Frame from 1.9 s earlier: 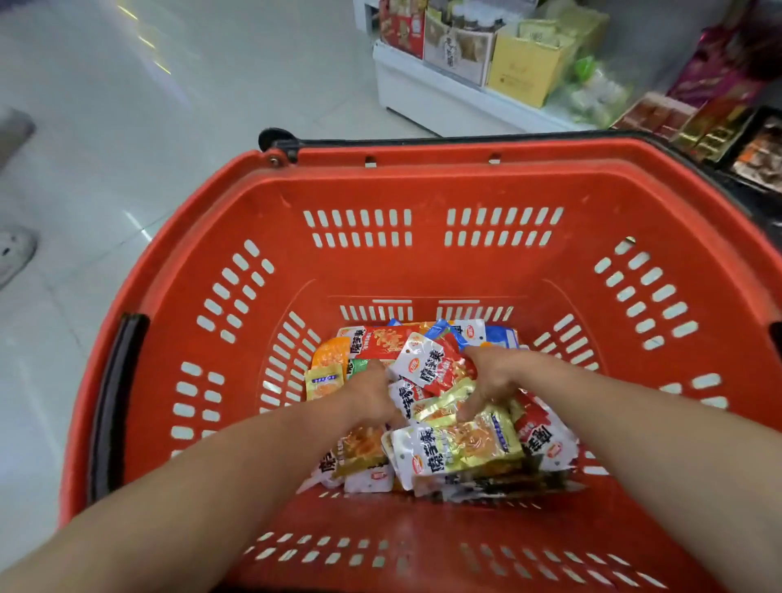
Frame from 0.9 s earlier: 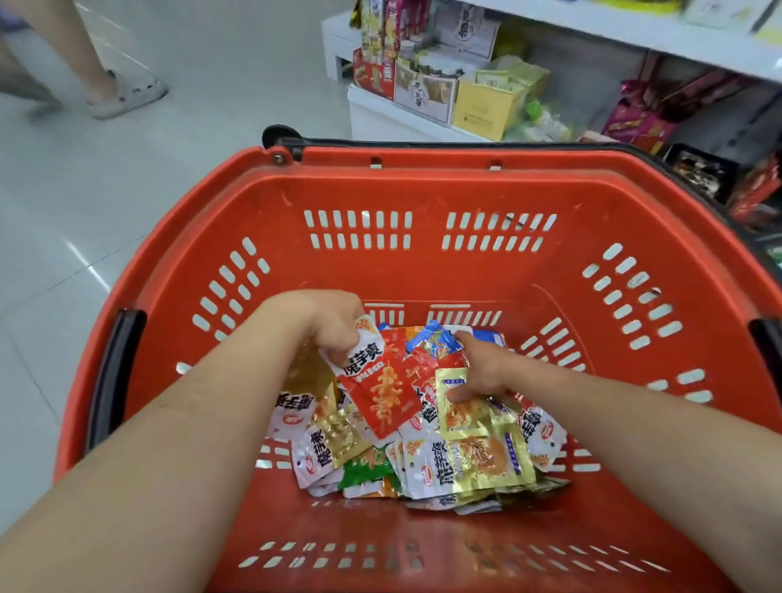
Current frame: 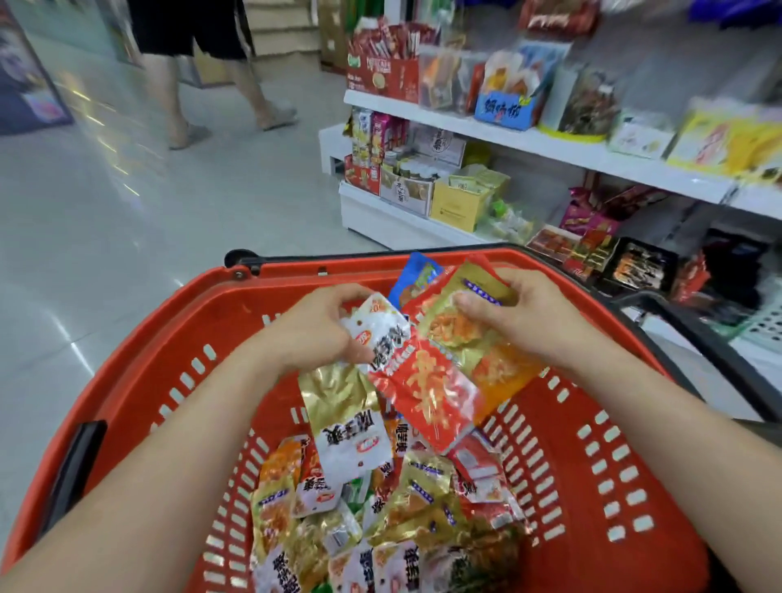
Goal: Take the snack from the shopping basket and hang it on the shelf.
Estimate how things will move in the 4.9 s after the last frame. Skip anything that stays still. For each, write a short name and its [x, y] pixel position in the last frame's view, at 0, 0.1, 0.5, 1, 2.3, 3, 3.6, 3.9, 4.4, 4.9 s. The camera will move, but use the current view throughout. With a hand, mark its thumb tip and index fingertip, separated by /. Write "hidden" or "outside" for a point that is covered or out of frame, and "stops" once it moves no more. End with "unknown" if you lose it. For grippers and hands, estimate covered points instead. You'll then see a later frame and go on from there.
gold and white snack packet: [345, 422] [345, 438] [351, 362] [350, 359] hidden hidden hidden hidden hidden hidden
gold and white snack packet: [458, 320] [457, 319] [474, 334] [487, 272] hidden hidden hidden hidden hidden hidden
red and white snack packet: [413, 370] [415, 393] [389, 301] [380, 285] hidden hidden hidden hidden hidden hidden
red and white snack packet: [430, 293] [430, 292] [470, 275] [422, 235] hidden hidden hidden hidden hidden hidden
blue and white snack packet: [418, 281] [419, 273] [480, 311] [512, 320] hidden hidden hidden hidden hidden hidden
small orange snack packet: [503, 373] [488, 396] [460, 443] [460, 443] [460, 443] [460, 443] hidden hidden hidden hidden
left hand: [367, 361]/[384, 320] [373, 381]/[380, 363] [346, 304]/[352, 296] [341, 278]/[345, 271] unknown
right hand: [454, 298]/[462, 303] [453, 287]/[456, 294] [474, 293]/[483, 311] [509, 231]/[522, 276] unknown

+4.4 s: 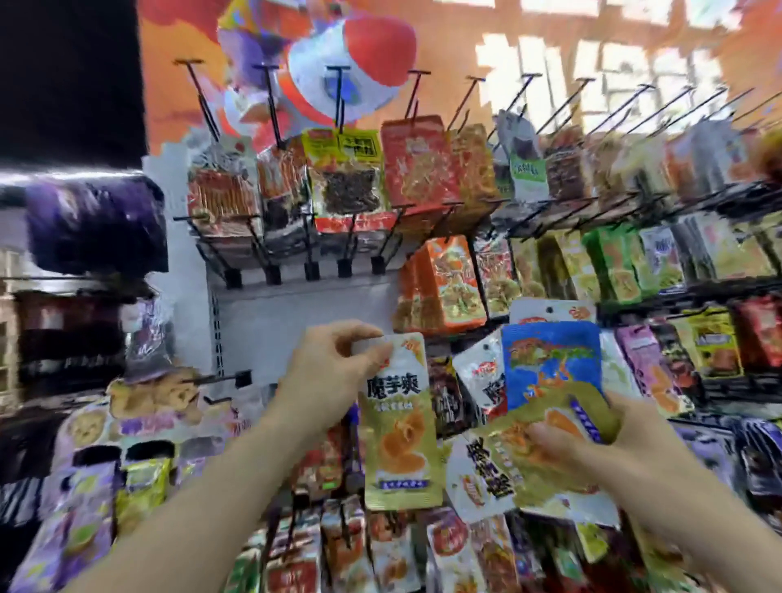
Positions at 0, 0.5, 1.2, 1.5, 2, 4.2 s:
gold and white snack packet: [398, 422] [381, 280] [403, 276] [406, 275] [402, 284] [409, 279]
gold and white snack packet: [532, 450] [458, 317] [476, 314] [459, 309] [451, 312] [377, 351]
red and white snack packet: [485, 377] [427, 273] [446, 273] [433, 269] [429, 274] [396, 316]
red and white snack packet: [552, 313] [468, 225] [490, 229] hidden hidden hidden
blue and white snack packet: [553, 373] [472, 262] [495, 260] [476, 256] [473, 264] hidden
left hand: [392, 344]/[391, 352] [380, 224]/[375, 224] [403, 228]/[401, 222] [407, 225]/[405, 224] [390, 244]/[388, 224] [376, 278]/[381, 281]
right hand: [532, 432]/[524, 414] [459, 300]/[462, 294] [482, 295]/[481, 289] [462, 290]/[466, 285] [456, 296]/[458, 289] unknown

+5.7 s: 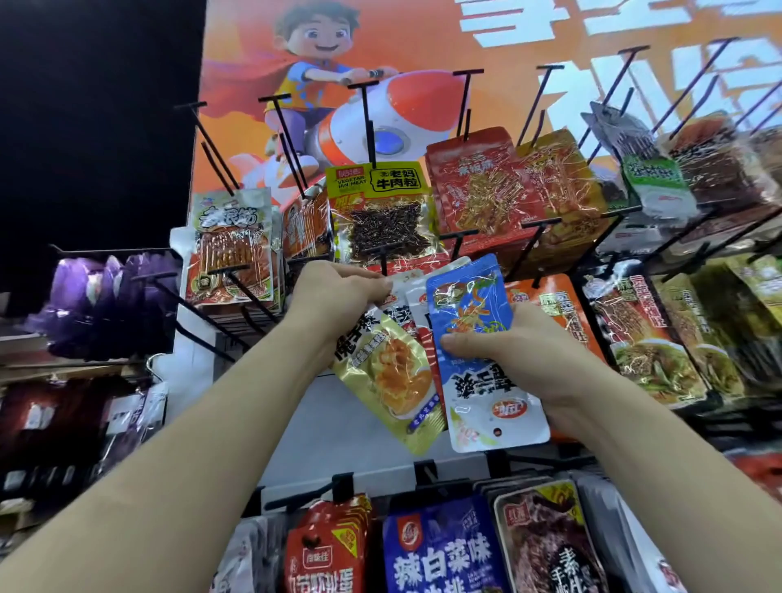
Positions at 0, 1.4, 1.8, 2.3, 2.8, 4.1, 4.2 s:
gold and white snack packet: [389, 379] [407, 419] [433, 443] [455, 363] [466, 355] [438, 414] [438, 414]
red and white snack packet: [413, 312] [397, 408] stops
red and white snack packet: [424, 324] [449, 419] [467, 446] [487, 358] [506, 360] hidden hidden
blue and white snack packet: [484, 355] [525, 476] [551, 505] [553, 406] [573, 396] [585, 401] [557, 409]
left hand: [392, 285]/[390, 286] [379, 236]/[410, 281] [444, 337]/[431, 339] [473, 272]/[467, 272] [472, 266]/[463, 264] [614, 447]/[545, 375] [579, 477]/[525, 400]
right hand: [436, 340]/[438, 341] [474, 460]/[459, 411] [503, 500]/[483, 473] [506, 375]/[512, 392] [525, 367]/[520, 369] [542, 389]/[533, 375] [513, 397]/[500, 386]

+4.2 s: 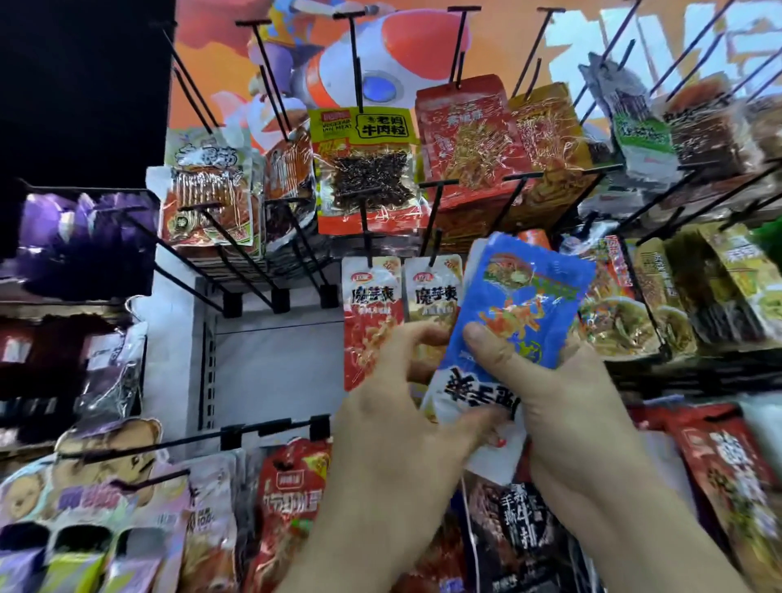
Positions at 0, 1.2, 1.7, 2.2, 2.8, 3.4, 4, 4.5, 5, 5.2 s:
red and white snack packet: hidden [423, 356] [382, 311] [384, 305] [371, 324] [229, 321] stops
blue and white snack packet: [511, 348] [149, 505] [334, 371] [333, 363] [336, 374] [289, 360] [154, 317] [138, 331] [137, 338] [162, 349]
left hand: [524, 409]/[480, 338] [258, 326]/[283, 356] [353, 248]/[346, 284] [347, 248]/[325, 270] [351, 268]/[338, 308] [281, 229]/[293, 237] [116, 221]/[135, 219] [148, 250]/[141, 238] [146, 257]/[160, 260] [169, 299]/[176, 275]
right hand: [471, 337]/[462, 328] [405, 268]/[396, 273] [368, 238]/[370, 255] [364, 236]/[368, 239] [377, 264]/[384, 239] [258, 308]/[251, 326] [117, 275]/[125, 209] [127, 300]/[149, 235] [135, 287]/[150, 258] [171, 317]/[175, 274]

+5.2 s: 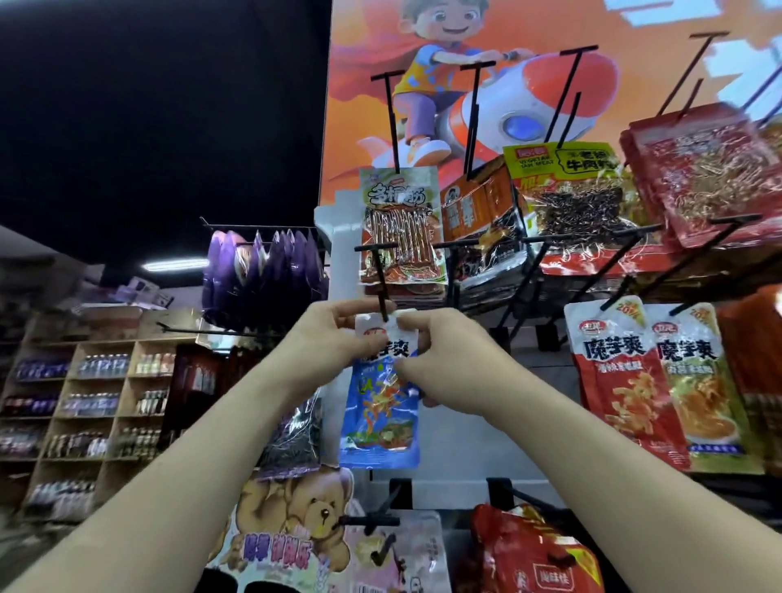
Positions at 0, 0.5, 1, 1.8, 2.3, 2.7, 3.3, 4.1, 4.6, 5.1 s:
gold and white snack packet: [699, 389] [699, 389] [699, 389] [684, 383] [660, 387] [652, 392] [664, 389] [694, 392] [775, 446] hidden
red and white snack packet: [627, 385] [627, 385] [655, 398] [636, 420] [610, 410] [593, 411] [581, 405] [581, 405] [581, 405] hidden
left hand: [385, 337]/[391, 312] [381, 356]/[381, 324] [608, 366]/[612, 324] [633, 358]/[615, 373] [620, 360]/[626, 376] [627, 355]/[615, 372] [638, 381]/[617, 373] [631, 370]/[623, 372] unknown
right hand: [400, 358]/[390, 311] [475, 345]/[457, 344] [623, 349]/[595, 310] [674, 384]/[673, 315] [651, 374]/[635, 338] [653, 389]/[641, 336] [650, 383]/[669, 345] [663, 381]/[668, 328] outside unknown

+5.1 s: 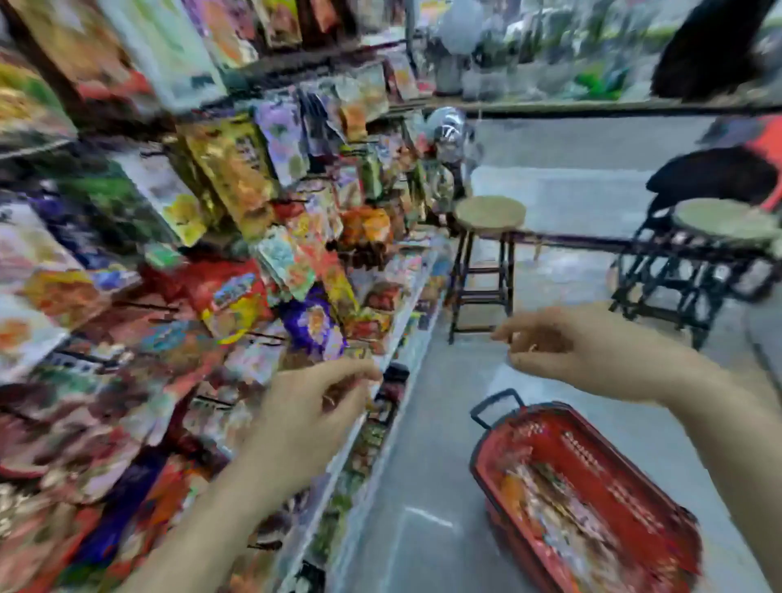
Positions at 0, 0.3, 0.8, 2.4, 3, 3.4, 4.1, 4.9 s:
red and white snack packet: hidden hidden hidden [571, 441] [631, 406] [758, 334] outside hidden
red and white snack packet: hidden hidden hidden [570, 464] [618, 403] [713, 281] hidden hidden
bunch of gold and white snack packets: hidden hidden [617, 531] [640, 508] [696, 419] outside [375, 269] hidden
left hand: [364, 384]/[384, 379] [552, 489]/[585, 488] [574, 502]/[583, 498] [563, 449]/[565, 448] unknown
right hand: [501, 362]/[484, 346] [741, 503]/[729, 491] [621, 542]/[631, 526] [634, 506]/[635, 488] unknown

